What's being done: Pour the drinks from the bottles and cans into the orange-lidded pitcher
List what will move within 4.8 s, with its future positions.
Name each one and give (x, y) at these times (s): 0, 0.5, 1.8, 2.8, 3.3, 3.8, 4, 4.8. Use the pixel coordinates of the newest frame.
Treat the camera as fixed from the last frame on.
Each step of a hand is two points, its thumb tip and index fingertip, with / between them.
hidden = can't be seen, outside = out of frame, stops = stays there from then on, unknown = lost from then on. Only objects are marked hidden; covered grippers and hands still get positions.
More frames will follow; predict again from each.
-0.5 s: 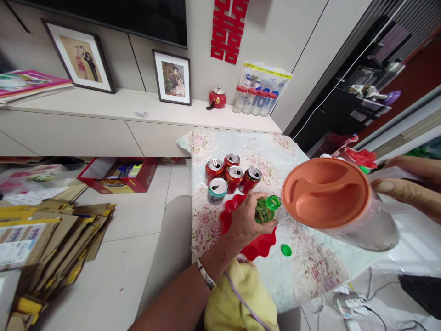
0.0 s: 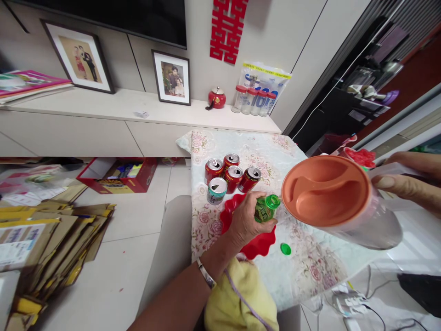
right hand: (380, 191)/(374, 186) (378, 191)/(373, 183) (377, 196)/(367, 181) (378, 196)/(370, 181) (378, 194)/(369, 178) unknown

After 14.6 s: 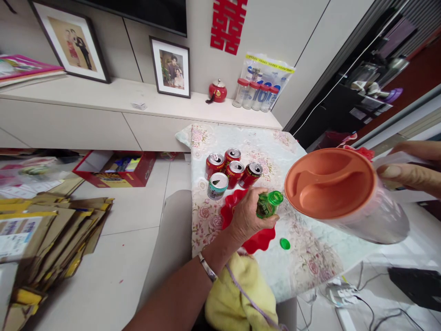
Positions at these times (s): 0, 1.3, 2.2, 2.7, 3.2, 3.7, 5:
green bottle cap: (285, 244) (285, 244) (285, 244) (283, 245) (295, 231) (286, 200) (275, 194)

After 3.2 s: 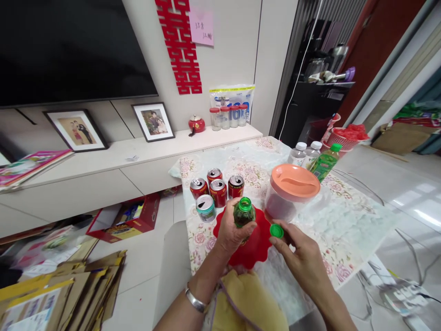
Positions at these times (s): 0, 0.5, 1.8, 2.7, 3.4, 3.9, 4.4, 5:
green bottle cap: (276, 231) (252, 203) (245, 200) stops
right hand: (272, 236)/(270, 223) (251, 207)/(245, 202) (240, 205)/(245, 201) (239, 205)/(242, 202) (247, 207)/(232, 192) (245, 204)/(233, 190) (244, 204)/(234, 189) (236, 204)/(233, 195)

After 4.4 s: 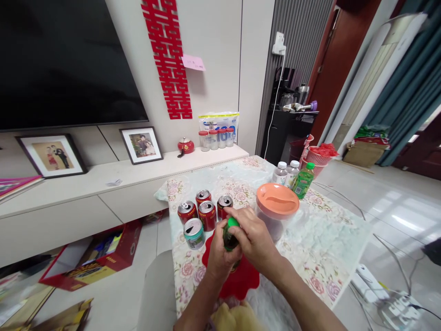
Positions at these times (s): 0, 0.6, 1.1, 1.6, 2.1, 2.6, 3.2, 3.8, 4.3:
green plastic bottle: (231, 239) (233, 240) (234, 240) (233, 242) (232, 249) (238, 271) (239, 287) (240, 295) (236, 268)
green bottle cap: (232, 222) (234, 224) (235, 222) (234, 224) (233, 223) (245, 233) (244, 233) (244, 238) (238, 229)
yellow towel with purple trim: (236, 319) (236, 319) (236, 319) outside outside outside stops
left hand: (243, 239)/(232, 221) (245, 242)/(231, 224) (246, 246)/(226, 222) (245, 250)/(231, 227) (245, 249)/(229, 229) (251, 272)/(243, 250) (256, 280)/(246, 259) (256, 294)/(244, 276) (248, 265)/(239, 242)
right hand: (233, 226)/(222, 211) (224, 227)/(222, 217) (241, 277)/(237, 273) outside (248, 313)/(243, 310) (248, 232)/(232, 226) (244, 235)/(232, 230) (251, 239)/(228, 234) (232, 231)/(223, 221)

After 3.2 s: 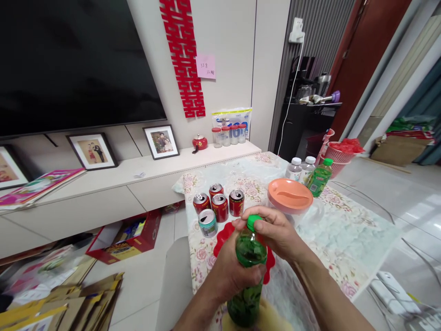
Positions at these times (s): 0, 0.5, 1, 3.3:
green plastic bottle: (248, 269) (249, 276) (246, 254) hidden
yellow towel with purple trim: (262, 319) (262, 319) (262, 319) (246, 237)
left hand: (264, 266)/(256, 247) (264, 277)/(253, 261) (258, 253)/(249, 232) unknown
right hand: (254, 223)/(242, 219) (260, 227)/(239, 222) (243, 220)/(234, 211) (249, 210)/(241, 215)

